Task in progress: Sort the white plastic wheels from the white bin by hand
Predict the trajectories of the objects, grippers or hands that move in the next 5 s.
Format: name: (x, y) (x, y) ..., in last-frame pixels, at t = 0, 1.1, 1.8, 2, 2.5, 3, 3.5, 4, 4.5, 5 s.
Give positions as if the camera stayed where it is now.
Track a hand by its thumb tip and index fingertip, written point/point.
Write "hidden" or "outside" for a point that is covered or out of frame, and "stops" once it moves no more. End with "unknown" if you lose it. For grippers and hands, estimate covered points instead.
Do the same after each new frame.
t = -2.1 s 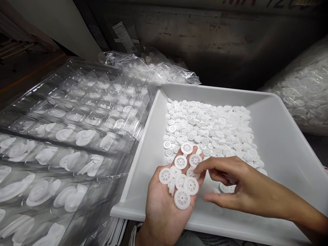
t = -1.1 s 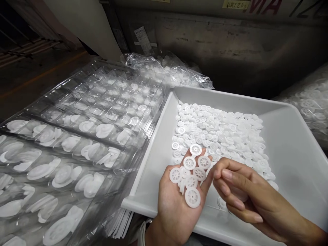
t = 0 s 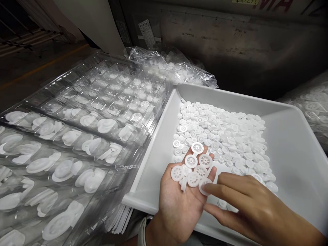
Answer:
handful of white plastic wheels: (193, 170) (199, 173) (199, 170) (199, 170) (199, 171) (196, 171) (196, 173) (195, 175) (194, 175) (200, 173)
left hand: (189, 164)/(194, 149) (194, 162)/(203, 148) (197, 161)/(206, 147) (195, 161)/(201, 147) (192, 164)/(200, 149) (188, 163)/(197, 148) (186, 162)/(196, 148) (184, 161)/(195, 147) (184, 162)/(195, 147) (194, 162)/(206, 148)
right hand: (210, 205)/(202, 191) (209, 172)/(213, 182) (211, 188)/(202, 178) (223, 201)/(205, 181) (228, 239)/(207, 183) outside/(207, 191) outside/(203, 202) (224, 227)/(202, 203) (213, 209)/(201, 193) (201, 198)/(189, 189)

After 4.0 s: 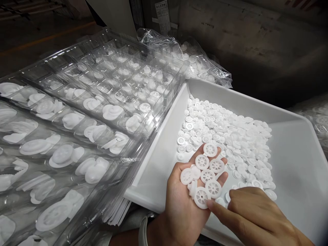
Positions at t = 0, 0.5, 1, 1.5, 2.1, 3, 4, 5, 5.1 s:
handful of white plastic wheels: (203, 175) (203, 176) (209, 174) (205, 173) (202, 172) (200, 171) (199, 179) (209, 180) (210, 180)
left hand: (193, 160)/(205, 146) (193, 160)/(205, 146) (204, 162)/(217, 149) (200, 161)/(203, 147) (198, 158)/(198, 147) (197, 160)/(199, 149) (199, 162)/(208, 147) (201, 162)/(213, 146) (201, 163)/(215, 147)
right hand: (235, 234)/(211, 206) (220, 213)/(211, 195) (211, 201)/(198, 190) (227, 168)/(229, 181) (229, 160)/(231, 174) (220, 189)/(221, 190) (206, 183)/(200, 182) (240, 207)/(219, 190) (242, 217)/(221, 190)

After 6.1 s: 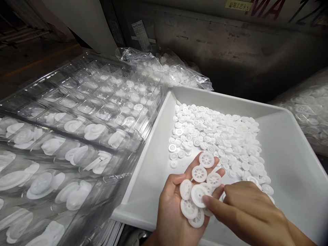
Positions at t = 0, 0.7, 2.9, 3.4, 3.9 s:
handful of white plastic wheels: (200, 189) (196, 188) (192, 184) stops
left hand: (187, 171)/(201, 152) (182, 173)/(202, 154) (186, 178)/(195, 155) (187, 178)/(196, 154) (184, 176)/(196, 157)
right hand: (222, 213)/(206, 205) (248, 155)/(259, 172) unknown

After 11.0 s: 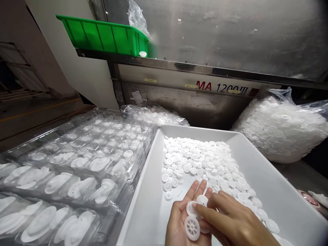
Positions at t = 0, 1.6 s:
handful of white plastic wheels: (196, 216) (193, 205)
left hand: (187, 194)/(197, 183) (183, 194)/(188, 180)

